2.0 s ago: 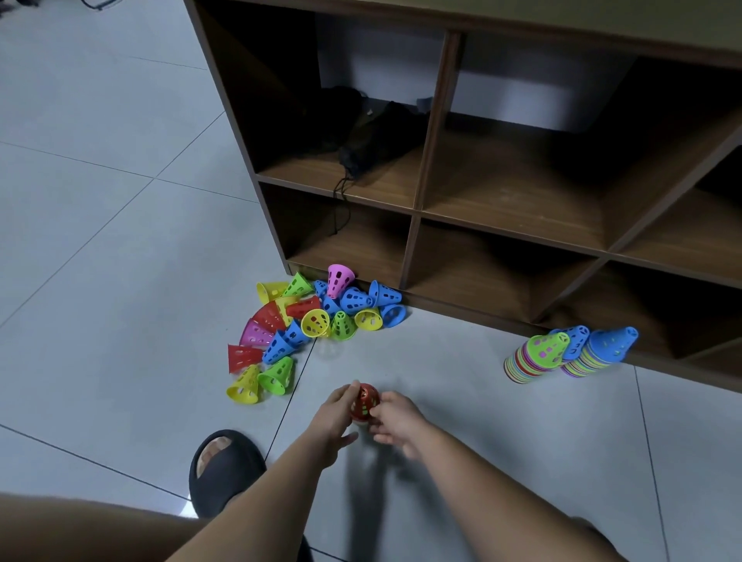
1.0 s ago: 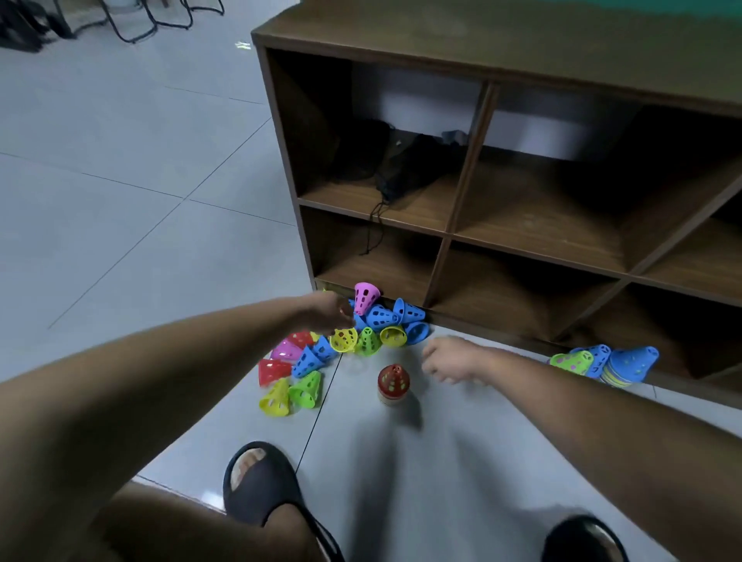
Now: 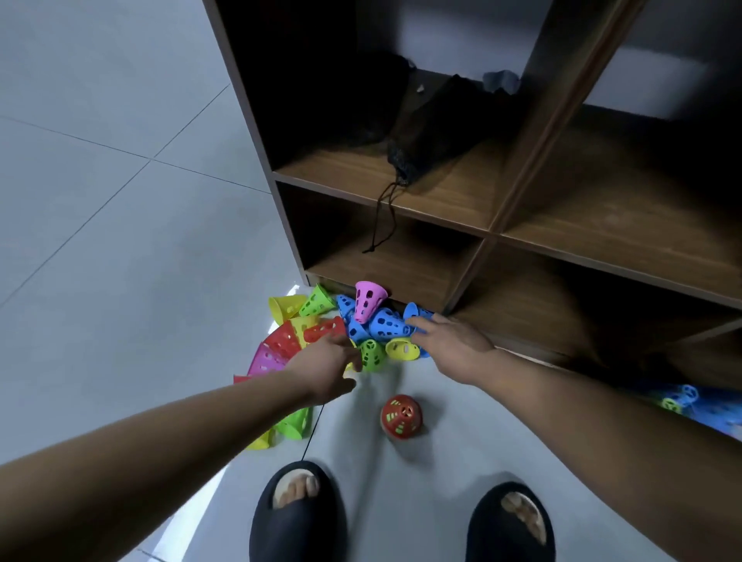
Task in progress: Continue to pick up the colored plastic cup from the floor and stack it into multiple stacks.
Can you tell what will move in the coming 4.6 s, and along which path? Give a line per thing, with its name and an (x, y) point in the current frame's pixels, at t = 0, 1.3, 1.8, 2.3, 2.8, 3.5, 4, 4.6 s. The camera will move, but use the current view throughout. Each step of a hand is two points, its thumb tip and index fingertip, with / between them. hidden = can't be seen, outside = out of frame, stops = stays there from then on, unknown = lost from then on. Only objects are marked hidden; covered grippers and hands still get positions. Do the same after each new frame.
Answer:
yellow plastic cup: (352, 358) (353, 351) (404, 417) (403, 418) (403, 418) (403, 418) hidden hidden
blue plastic cup: (416, 315) (416, 315) (416, 315) (416, 315) (424, 333) (424, 339) (401, 412) hidden
green plastic cup: (293, 424) (293, 424) (293, 424) (293, 424) (297, 411) (340, 395) (393, 393) (388, 410)
left hand: (352, 384)/(358, 369) (327, 350)/(330, 352) (373, 401)/(380, 407) (308, 412)/(304, 409) (299, 414)/(284, 430) (320, 392)/(318, 405) (366, 391)/(363, 399) (364, 409)/(360, 417)
right hand: (441, 347)/(413, 337) (420, 397)/(418, 407) (423, 409)/(427, 417) (442, 348)/(445, 350) (436, 335)/(437, 345) (452, 353)/(448, 364) (423, 409)/(428, 422) (408, 404)/(408, 406)

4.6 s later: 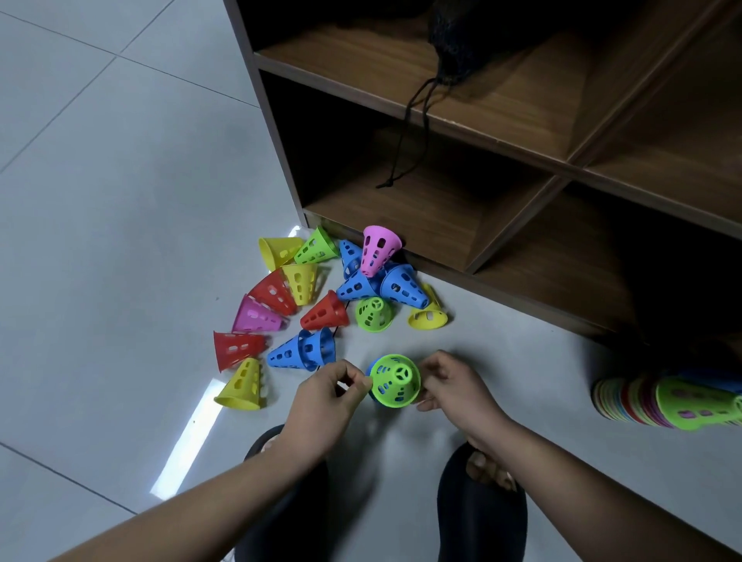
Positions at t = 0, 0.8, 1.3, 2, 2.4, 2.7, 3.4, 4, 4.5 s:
yellow plastic cup: (428, 311) (426, 318) (417, 329) (384, 383) (384, 383) (384, 383) (384, 383) hidden hidden
nested pair of blue cups: (303, 350) (302, 350) (298, 342) (341, 338) (384, 345) (384, 339) (364, 332) (386, 377) (389, 377)
blue plastic cup: (403, 286) (403, 286) (403, 286) (403, 286) (403, 286) (403, 286) (403, 286) (403, 286) (402, 312)
left hand: (368, 379)/(363, 389) (300, 350)/(284, 344) (284, 338)/(277, 335) (326, 331)/(314, 325) (361, 338)/(358, 326) (350, 324)/(367, 319) (366, 336)/(352, 320) (394, 403)/(389, 361) (254, 372)/(242, 362)
right hand: (418, 374)/(418, 376) (437, 310)/(434, 320) (442, 344)/(441, 354) (392, 345)/(400, 330) (402, 337)/(396, 338) (407, 342)/(391, 335) (392, 338)/(400, 349) (416, 368)/(431, 380) (425, 326)/(407, 305)

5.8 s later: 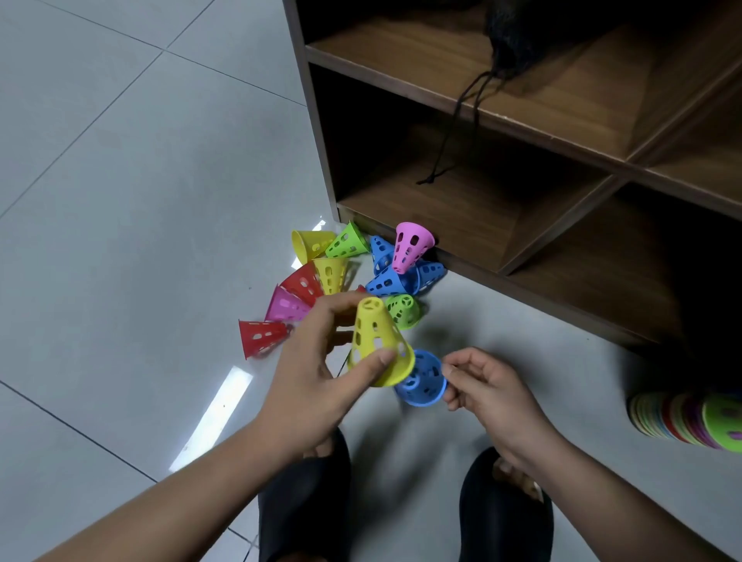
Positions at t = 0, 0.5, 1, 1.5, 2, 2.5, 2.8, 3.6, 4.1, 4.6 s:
yellow plastic cup: (378, 344) (406, 374) (391, 369) (391, 369) (391, 369) hidden hidden hidden hidden hidden
red plastic cup: (262, 337) (262, 337) (262, 337) (261, 345) (302, 332) (377, 349) (378, 366) hidden hidden hidden
green plastic cup: (402, 309) (402, 309) (402, 309) (409, 324) (424, 341) (454, 306) (424, 331) (385, 370) stops
pink plastic cup: (286, 306) (286, 306) (286, 306) (286, 306) (286, 306) (286, 306) (286, 306) (288, 315) (291, 314) (319, 296)
pink plastic cup: (412, 246) (412, 246) (412, 246) (412, 246) (412, 246) (412, 246) (412, 246) (412, 246) (407, 246) (424, 285)
left hand: (387, 351)/(371, 306) (412, 388)/(412, 361) (318, 371)/(327, 340) (278, 358)/(258, 339) (325, 351)/(312, 322) (407, 373)/(398, 327) (414, 384)/(398, 338) (296, 334)/(291, 311) (277, 317)/(280, 312) (292, 297)/(293, 279)
right hand: (445, 371)/(440, 372) (428, 365)/(422, 370) (420, 328)/(407, 311) (436, 342)/(412, 323) (443, 341)/(437, 325) (486, 319)/(485, 289) (462, 334)/(451, 305) (393, 301)/(392, 293) (429, 255)/(419, 253) (445, 283)/(445, 279)

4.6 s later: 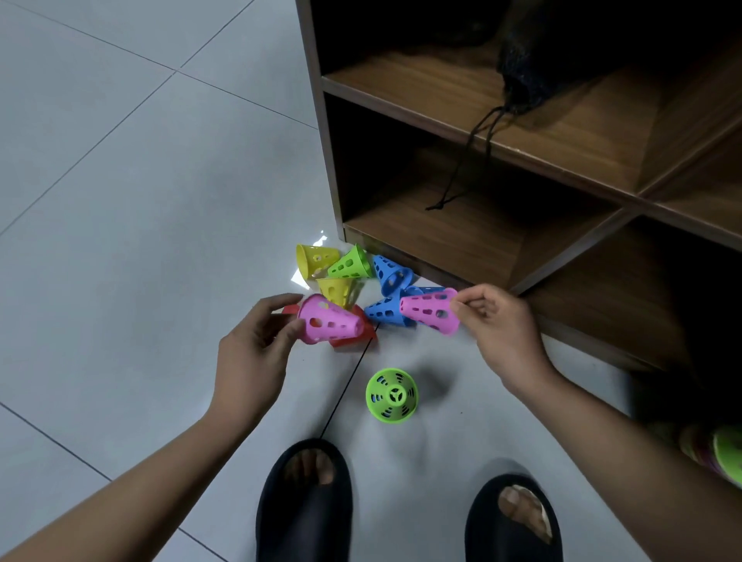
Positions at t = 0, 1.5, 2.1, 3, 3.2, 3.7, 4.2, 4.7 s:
pink plastic cup: (432, 309) (394, 400) (394, 400) (394, 400) (394, 400) hidden hidden hidden
red plastic cup: (291, 309) (302, 313) (307, 334) (385, 351) (393, 373) (374, 406) hidden hidden
blue plastic cup: (427, 292) (434, 309) (431, 305) (447, 317) (438, 338) (402, 394) (394, 401) (394, 401)
blue plastic cup: (386, 311) (386, 311) (386, 311) (386, 311) (386, 311) (386, 311) (391, 329) (397, 329)
left hand: (299, 320)/(301, 301) (297, 335)/(299, 314) (298, 339)/(299, 329) (349, 350)/(345, 342) (358, 371)/(354, 366) (368, 383)/(365, 371) (349, 349)/(354, 322) (330, 332)/(343, 323)
right hand: (452, 307)/(452, 304) (451, 344)/(431, 320) (468, 338)/(440, 302) (482, 325)/(478, 344) (464, 349)/(461, 342) (429, 382)/(438, 406) (416, 352)/(399, 330) (417, 343)/(399, 324)

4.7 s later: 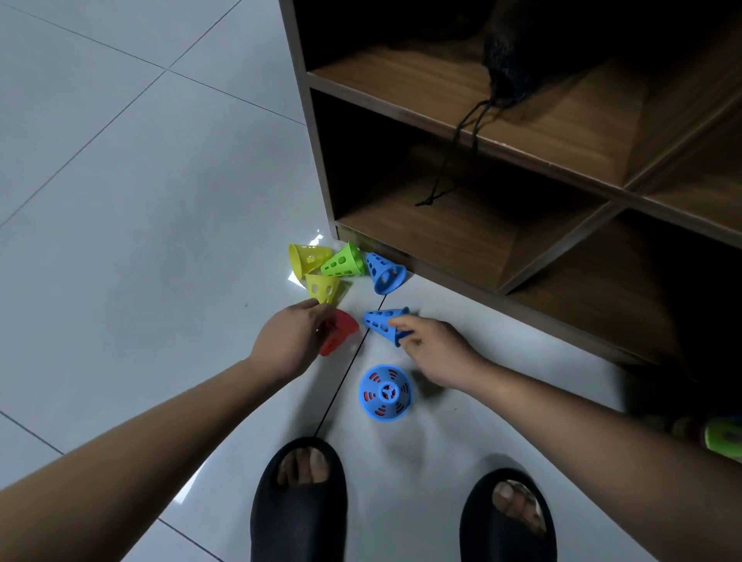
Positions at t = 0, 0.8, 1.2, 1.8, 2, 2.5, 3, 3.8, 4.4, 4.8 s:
red plastic cup: (337, 331) (333, 285) (380, 365) (375, 390) (375, 390) (375, 390) (375, 390) (375, 390) hidden hidden
blue plastic cup: (386, 324) (385, 364) (387, 404) hidden hidden hidden hidden hidden hidden hidden
yellow plastic cup: (322, 289) (322, 289) (322, 289) (322, 289) (319, 288) (317, 303) (323, 312) (384, 358) (389, 388) (384, 397)
blue plastic cup: (385, 272) (385, 272) (385, 272) (385, 272) (385, 272) (377, 273) (397, 308) (391, 404) (393, 417) hidden
left hand: (323, 329)/(336, 320) (295, 288)/(304, 311) (343, 347)/(340, 373) (334, 323)/(337, 326) (323, 301)/(328, 289) (303, 311)/(315, 292) (302, 317)/(309, 311) (347, 355)/(345, 339) (355, 370)/(358, 363) (334, 330)/(335, 327)
right hand: (410, 339)/(392, 320) (423, 361)/(415, 352) (419, 379)/(417, 383) (412, 331)/(407, 326) (403, 312)/(393, 296) (386, 294)/(377, 262) (419, 304)/(417, 299) (424, 393)/(422, 380) (418, 378)/(419, 371) (406, 329)/(403, 327)

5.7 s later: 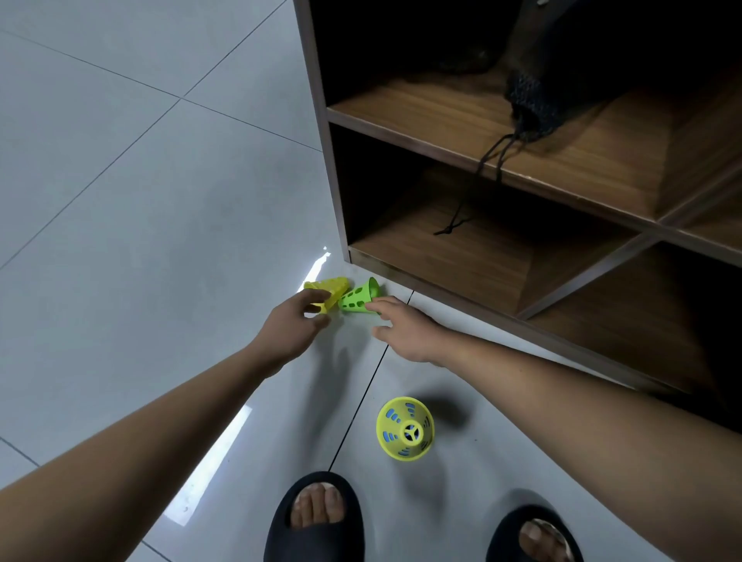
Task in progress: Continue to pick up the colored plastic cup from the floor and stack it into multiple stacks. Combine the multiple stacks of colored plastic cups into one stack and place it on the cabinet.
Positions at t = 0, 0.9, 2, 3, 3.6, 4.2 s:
stack of colored cups: (405, 429) (405, 429) (409, 434) (540, 417) (613, 426) (613, 426)
yellow plastic cup: (327, 293) (364, 371) (411, 435) (548, 417) (618, 424) (618, 424)
green plastic cup: (362, 298) (418, 416) hidden hidden hidden hidden
left hand: (325, 314)/(331, 295) (330, 364)/(332, 349) (400, 421)/(405, 391) (523, 383)/(521, 389) (568, 412)/(561, 414) outside
right hand: (375, 329)/(368, 305) (451, 397)/(442, 390) (440, 435)/(430, 426) (549, 428)/(527, 411) (647, 476)/(635, 463) outside

